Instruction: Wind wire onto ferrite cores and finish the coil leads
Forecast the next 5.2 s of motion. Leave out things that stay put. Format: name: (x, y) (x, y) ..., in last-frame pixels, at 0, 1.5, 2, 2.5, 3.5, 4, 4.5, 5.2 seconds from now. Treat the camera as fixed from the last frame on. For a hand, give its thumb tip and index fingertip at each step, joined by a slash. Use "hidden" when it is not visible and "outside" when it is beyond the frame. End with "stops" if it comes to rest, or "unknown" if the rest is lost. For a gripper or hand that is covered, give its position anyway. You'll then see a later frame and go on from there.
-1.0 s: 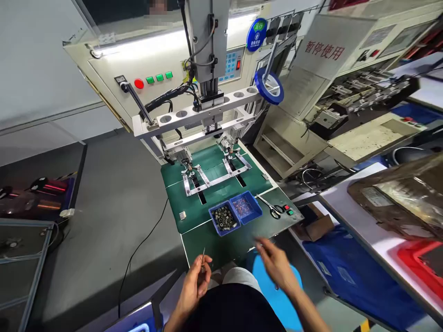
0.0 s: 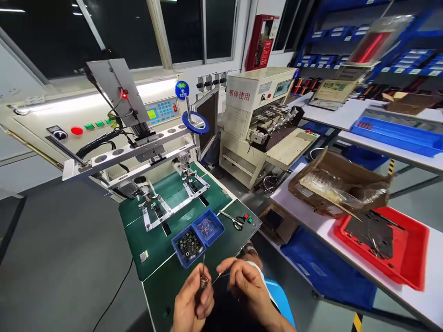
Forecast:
copper-wound core with wire leads: (204, 282) (244, 204) (243, 199) (245, 198) (247, 204) (249, 207) (254, 207) (252, 208)
left hand: (199, 271)/(209, 279) (238, 203)/(239, 199) (241, 195)/(242, 199) (243, 194)/(242, 199) (246, 209)/(242, 205) (245, 209)/(243, 206) (251, 208)/(252, 206) (246, 209)/(250, 207)
right hand: (237, 274)/(232, 292) (249, 199)/(246, 205) (248, 198)/(246, 205) (250, 197)/(246, 200) (257, 202)/(255, 206) (258, 198)/(252, 203) (258, 202)/(259, 211) (257, 202)/(262, 209)

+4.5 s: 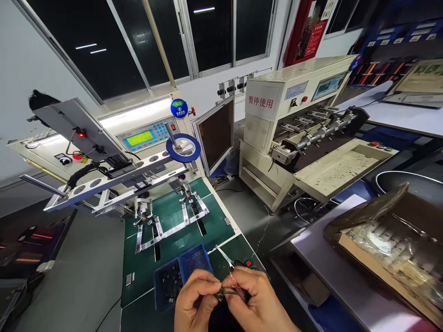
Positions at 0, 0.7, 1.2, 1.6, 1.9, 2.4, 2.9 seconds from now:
copper-wound core with wire leads: (220, 294) (219, 292) (219, 291) (217, 290) (217, 289) (216, 289) (218, 285)
left hand: (214, 295)/(220, 289) (212, 289)/(220, 285) (212, 287)/(220, 284) (212, 283)/(220, 283) (210, 280)/(217, 280) (209, 283)/(215, 284) (209, 282)/(212, 279)

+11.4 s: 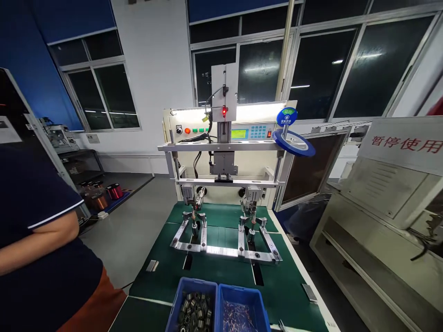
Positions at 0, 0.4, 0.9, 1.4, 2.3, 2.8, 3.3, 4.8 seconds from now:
copper-wound core with wire leads: hidden hidden (249, 213) (249, 213) (251, 216) (238, 248) outside outside
copper-wound core with wire leads: hidden hidden (196, 208) (196, 208) (194, 213) (193, 211) (193, 207) outside

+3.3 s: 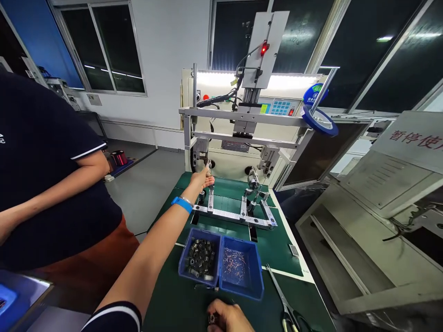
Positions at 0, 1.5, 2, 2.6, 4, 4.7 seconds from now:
copper-wound core with wire leads: (212, 318) (216, 327) hidden hidden hidden hidden
copper-wound core with wire leads: (207, 174) (199, 317) hidden hidden hidden hidden
bare dark ferrite core: hidden hidden (231, 265) (255, 190) stops
left hand: (209, 166)/(212, 171) (192, 243)/(196, 242) (196, 230)/(199, 226) (194, 233)/(194, 228) stops
right hand: outside/(201, 319) (223, 281)/(210, 268) (228, 265)/(226, 254) (255, 190)/(258, 190) (253, 192)/(255, 190) (254, 195)/(257, 195)

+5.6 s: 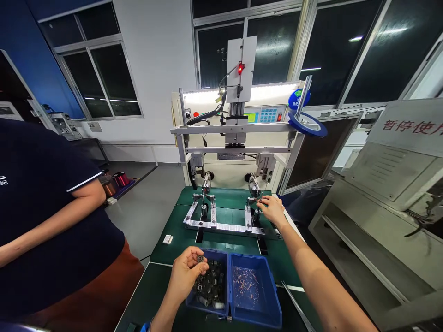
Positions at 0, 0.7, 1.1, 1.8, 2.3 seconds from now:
bare dark ferrite core: (200, 259) (203, 218) (203, 189) (203, 192) (204, 194)
left hand: (208, 263)/(203, 256) (206, 220)/(206, 217) (204, 187)/(202, 186) (203, 193)/(201, 192) (203, 196)/(201, 194)

